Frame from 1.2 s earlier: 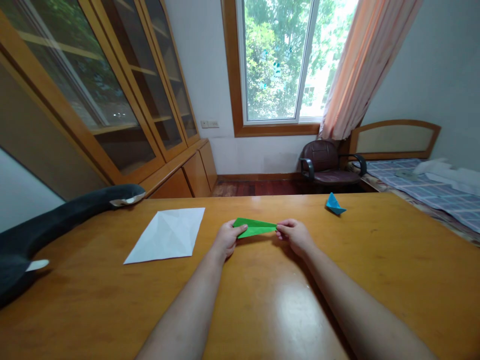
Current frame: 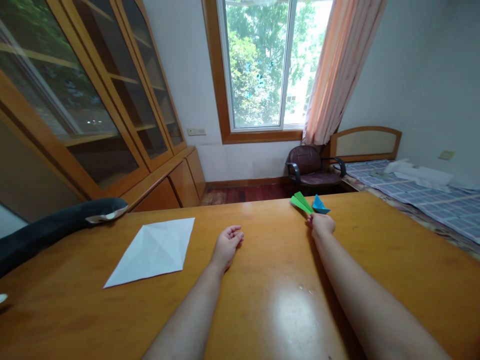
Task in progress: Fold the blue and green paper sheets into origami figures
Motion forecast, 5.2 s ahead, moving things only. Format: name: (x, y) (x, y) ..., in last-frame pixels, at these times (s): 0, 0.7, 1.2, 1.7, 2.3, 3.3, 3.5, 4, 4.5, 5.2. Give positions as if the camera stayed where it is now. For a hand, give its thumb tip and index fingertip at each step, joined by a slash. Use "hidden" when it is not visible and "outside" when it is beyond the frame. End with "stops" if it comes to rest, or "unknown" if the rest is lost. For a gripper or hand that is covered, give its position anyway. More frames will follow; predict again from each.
white paper sheet: (155, 249) (155, 249) (155, 249) (155, 249) (155, 249) (171, 243) (195, 241) (251, 247) (256, 245) (256, 245)
left hand: (245, 233)/(240, 229) (246, 235)/(241, 229) (245, 235)/(241, 229) (246, 235)/(242, 229) (246, 236)/(243, 230) (187, 239)/(179, 239) (208, 241)/(201, 237) (260, 253)/(255, 246) (248, 270)/(250, 244) (249, 287)/(255, 246)
right hand: (308, 213)/(313, 213) (309, 219)/(311, 221) (310, 217)/(312, 219) (313, 216)/(315, 218) (298, 214)/(299, 210) (279, 228)/(274, 228) (278, 228)/(273, 228) (267, 242)/(259, 243) stops

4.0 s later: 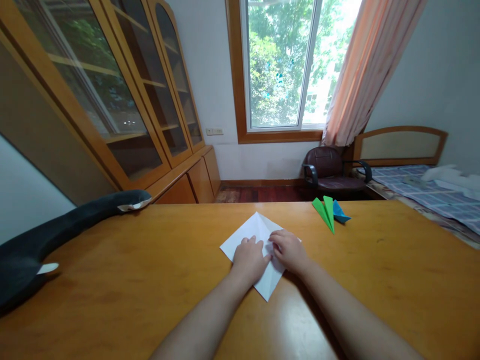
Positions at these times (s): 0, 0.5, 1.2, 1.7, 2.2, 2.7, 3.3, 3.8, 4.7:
white paper sheet: (261, 248) (267, 247) (267, 247) (265, 247) (265, 244) (262, 237) (263, 229) stops
left hand: (270, 255)/(265, 247) (257, 271)/(260, 245) (257, 288)/(265, 248) (242, 262)/(256, 250) (240, 254)/(246, 253) (232, 245)/(238, 245) (240, 242)/(242, 243) (234, 256)/(238, 226) (243, 240)/(244, 239)
right hand: (278, 245)/(270, 245) (278, 245)/(271, 246) (279, 245)/(271, 242) (280, 245)/(272, 242) (285, 236)/(281, 236) (288, 240)/(277, 234) (284, 238)/(279, 236) (288, 236)/(284, 233) (287, 239)/(284, 236)

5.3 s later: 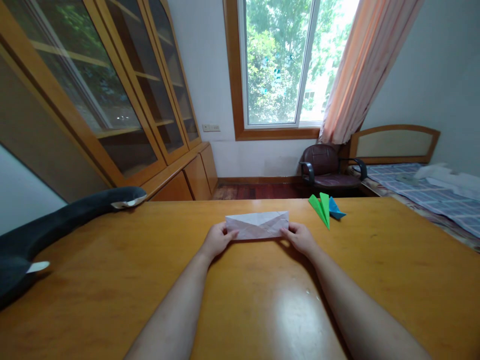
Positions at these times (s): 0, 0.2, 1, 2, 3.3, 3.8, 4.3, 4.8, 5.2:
white paper sheet: (257, 226) (258, 227) (259, 234) (260, 233) (258, 234) (258, 232) (259, 229) (251, 220) (228, 212)
left hand: (239, 232)/(240, 228) (239, 230)/(231, 215) (254, 241)/(254, 240) (262, 245)/(258, 229) (240, 233)/(232, 226) (242, 230)/(234, 220) (243, 229)/(235, 213) (233, 223)/(222, 209) (226, 223)/(227, 221)
right hand: (281, 230)/(279, 234) (280, 230)/(277, 224) (278, 234)/(281, 226) (265, 243)/(266, 227) (281, 231)/(284, 224) (281, 233)/(283, 221) stops

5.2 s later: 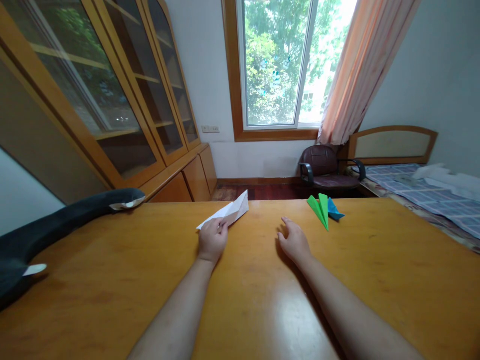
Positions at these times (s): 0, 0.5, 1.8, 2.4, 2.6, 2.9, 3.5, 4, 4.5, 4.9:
white paper sheet: (227, 213) (241, 227) (256, 224) (254, 227) (253, 229) (253, 226) (255, 228) (257, 227) (255, 231) (255, 234)
left hand: (225, 224)/(226, 222) (254, 247)/(258, 248) (237, 247)/(238, 225) (235, 240)/(239, 232) (236, 239)/(239, 237) (235, 237)/(238, 240) (233, 234)/(238, 231) (236, 232)/(227, 214) (238, 233)/(226, 215) (241, 235)/(233, 224)
right hand: (281, 233)/(281, 219) (272, 247)/(258, 232) (285, 241)/(273, 233) (284, 240)/(273, 235) (281, 239)/(273, 235) (279, 236)/(273, 237) (280, 235)/(276, 229) (281, 232)/(284, 214) (278, 232)/(281, 218) (278, 234)/(277, 224)

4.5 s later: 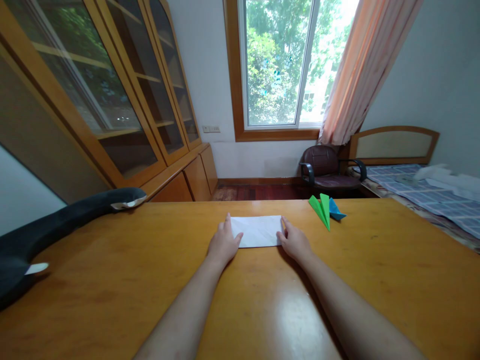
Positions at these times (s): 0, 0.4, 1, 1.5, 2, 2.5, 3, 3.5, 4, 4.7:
left hand: (239, 232)/(228, 215) (242, 235)/(234, 224) (256, 241)/(252, 237) (257, 242)/(256, 233) (258, 242)/(254, 229) (255, 242)/(245, 225) (248, 241)/(235, 224) (250, 239)/(235, 224) (248, 240)/(234, 225) (230, 246)/(217, 226)
right hand: (280, 232)/(283, 218) (279, 234)/(278, 224) (266, 241)/(264, 244) (262, 244)/(257, 243) (260, 250)/(256, 236) (259, 254)/(257, 236) (271, 242)/(275, 228) (261, 248)/(261, 251) (286, 241)/(282, 243) (288, 239)/(285, 243)

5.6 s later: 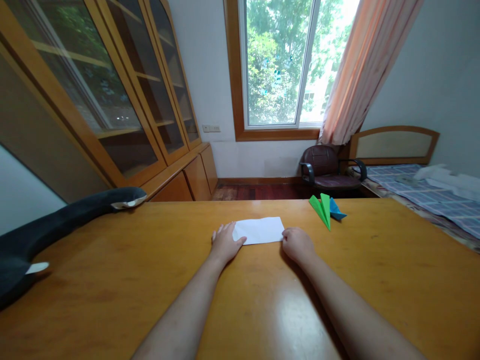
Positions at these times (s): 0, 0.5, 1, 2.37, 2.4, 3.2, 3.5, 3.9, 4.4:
white paper sheet: (258, 231) (258, 231) (260, 231) (251, 221) (249, 220) (247, 230) (252, 231) stops
left hand: (243, 237)/(235, 223) (248, 240)/(240, 224) (249, 243)/(242, 225) (232, 224)/(226, 213) (231, 223)/(225, 213) (260, 253)/(265, 256) (260, 254)/(267, 257) (251, 250)/(260, 247) (236, 243)/(237, 227)
right hand: (288, 238)/(285, 242) (286, 238)/(283, 243) (281, 232)/(285, 218) (288, 227)/(291, 215) (289, 227)/(291, 215) (279, 243)/(265, 230) (278, 245)/(267, 231) (281, 243)/(269, 236) (281, 239)/(273, 239)

